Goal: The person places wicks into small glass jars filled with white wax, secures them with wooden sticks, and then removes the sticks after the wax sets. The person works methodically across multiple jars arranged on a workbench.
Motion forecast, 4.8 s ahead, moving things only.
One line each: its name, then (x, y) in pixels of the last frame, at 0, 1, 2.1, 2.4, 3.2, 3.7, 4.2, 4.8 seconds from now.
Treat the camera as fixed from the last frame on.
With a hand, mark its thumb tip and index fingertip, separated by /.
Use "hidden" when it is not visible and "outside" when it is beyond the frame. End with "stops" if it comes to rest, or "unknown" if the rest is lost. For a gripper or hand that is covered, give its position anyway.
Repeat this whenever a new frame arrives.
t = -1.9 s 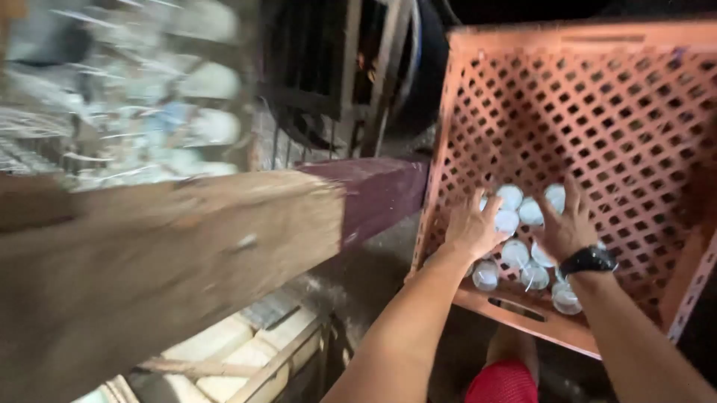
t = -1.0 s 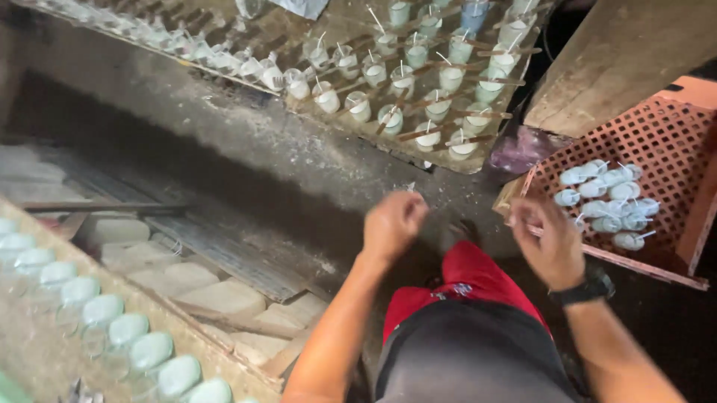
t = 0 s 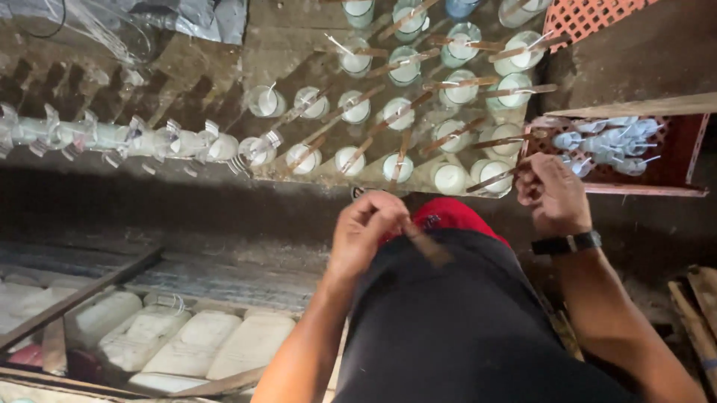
wooden stick: (495, 179) (517, 176) (525, 172) (526, 173) hidden hidden hidden hidden
left hand: (397, 208)/(396, 213) (501, 165)/(502, 157) (524, 177)/(527, 168) (524, 175)/(528, 171) (511, 139)/(518, 134) (517, 136)/(519, 129) (517, 137)/(525, 124) (511, 140)/(518, 126)
right hand: (535, 155)/(530, 169) (559, 157)/(545, 160) (550, 161)/(539, 167) (550, 163)/(543, 169) (563, 136)/(552, 130) (553, 130)/(548, 129) (530, 151)/(535, 145) (539, 148)/(546, 136)

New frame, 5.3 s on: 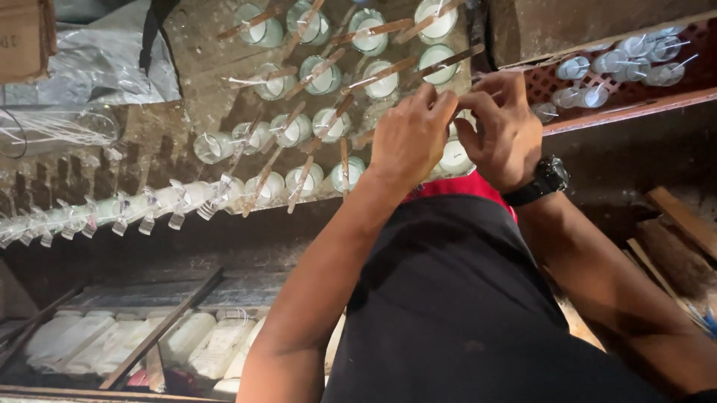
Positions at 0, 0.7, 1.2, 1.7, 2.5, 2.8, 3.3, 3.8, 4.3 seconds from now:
left hand: (444, 116)/(447, 106) (439, 118)/(449, 101) (443, 115)/(449, 100) (445, 114)/(449, 102) (452, 115)/(453, 106) (450, 115)/(448, 111) (448, 115)/(451, 104) (452, 113)/(455, 101) (433, 123)/(432, 122)
right hand: (462, 118)/(458, 100) (471, 109)/(471, 98) (469, 103)/(471, 100) (470, 102)/(471, 101) (473, 106)/(476, 107) (474, 105)/(477, 106) (475, 108)/(475, 108) (476, 108)/(477, 107) (481, 105)/(484, 104)

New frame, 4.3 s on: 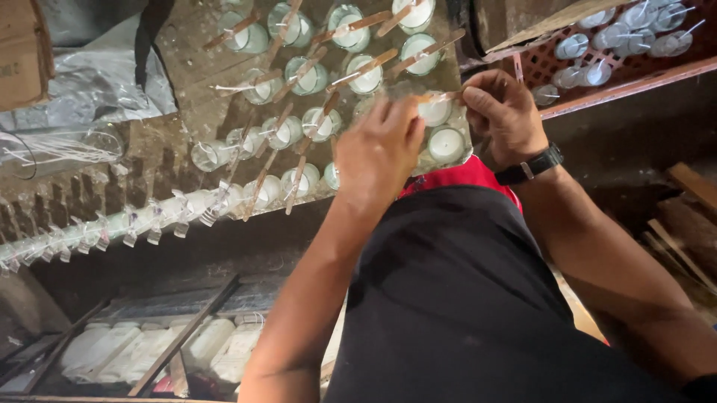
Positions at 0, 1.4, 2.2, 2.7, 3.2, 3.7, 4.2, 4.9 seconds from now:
wooden stick: (444, 96) (492, 73) (236, 94) (175, 98) stops
left hand: (416, 114)/(414, 113) (432, 123)/(431, 111) (97, 267)/(101, 242) (156, 197)/(134, 191) (163, 166)/(151, 165) (209, 157)/(207, 141) (218, 158)/(218, 153) (230, 157)/(226, 156)
right hand: (466, 93)/(470, 90) (478, 118)/(471, 101) (159, 169)/(164, 153) (112, 127)/(101, 130) (215, 154)/(210, 142) (231, 139)/(222, 129) (217, 157)/(217, 144) (229, 150)/(228, 141)

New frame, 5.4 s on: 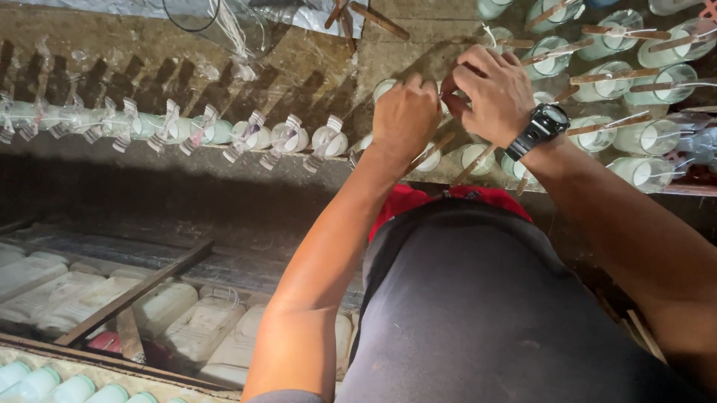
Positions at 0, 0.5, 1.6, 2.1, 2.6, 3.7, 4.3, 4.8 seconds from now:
wooden stick: (444, 96) (445, 94) (444, 90) (443, 91) (440, 85) hidden (391, 49) (391, 49)
wooden stick: (469, 96) (469, 96) (469, 96) (469, 96) (469, 96) (469, 96) (505, 89) (444, 51)
left hand: (427, 95)/(424, 102) (426, 97)/(426, 101) (426, 88)/(425, 94) (423, 90)/(423, 90) (440, 97)/(424, 93) (419, 67)/(416, 63) (473, 91)/(475, 81) (430, 62)/(431, 38)
right hand: (446, 98)/(460, 82) (454, 97)/(461, 81) (450, 87)/(461, 76) (449, 88)/(457, 78) (459, 95)/(470, 87) (503, 69)/(501, 73) (519, 84)/(525, 73) unknown

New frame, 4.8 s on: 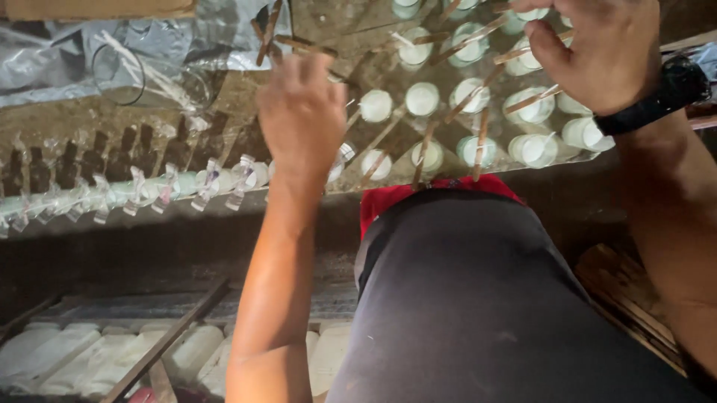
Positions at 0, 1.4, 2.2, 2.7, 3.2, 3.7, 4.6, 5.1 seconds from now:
wooden stick: (470, 96) (472, 98) (471, 98) (472, 93) (470, 92) (481, 81) hidden hidden
wooden stick: (534, 98) hidden hidden hidden hidden hidden (560, 85) (569, 81)
left hand: (339, 87)/(330, 66) (448, 106)/(451, 109) (444, 106)/(448, 107) (444, 103)/(447, 101) (444, 99)/(447, 100) (457, 100)/(444, 105) (503, 108)/(510, 106) (505, 103)/(513, 106)

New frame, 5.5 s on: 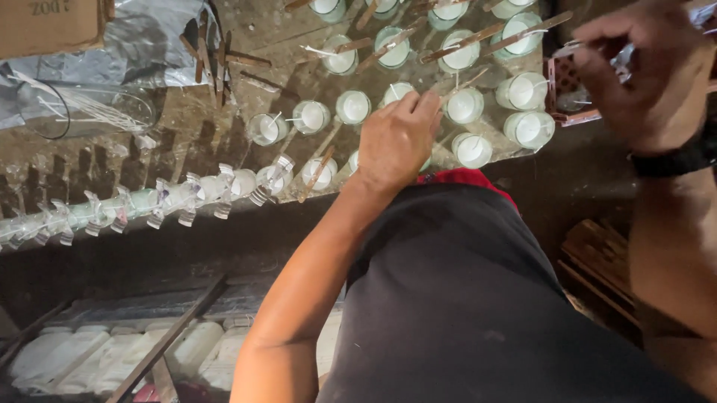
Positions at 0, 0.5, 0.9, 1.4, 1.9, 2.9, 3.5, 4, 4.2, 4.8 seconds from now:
wooden stick: (466, 84) (468, 78) (473, 102) hidden hidden hidden hidden hidden hidden hidden
wooden stick: (360, 155) (360, 155) (360, 155) (360, 155) (360, 155) (357, 172) hidden hidden hidden hidden
left hand: (433, 107)/(429, 113) (426, 114)/(430, 115) (446, 125)/(432, 116) (262, 121)/(243, 114) (414, 183)/(400, 192) (343, 199)/(348, 199) (214, 195)/(216, 198) (281, 202)/(292, 210) (283, 201)/(292, 208) (291, 202)/(299, 205)
right hand: (584, 43)/(582, 36) (518, 89)/(514, 76) (503, 103)/(503, 80) (438, 141)/(435, 135) (415, 152)/(421, 152) (357, 167)/(354, 160) (310, 159)/(311, 155) (293, 174)/(294, 175) (294, 175)/(298, 176) (297, 180)/(305, 179)

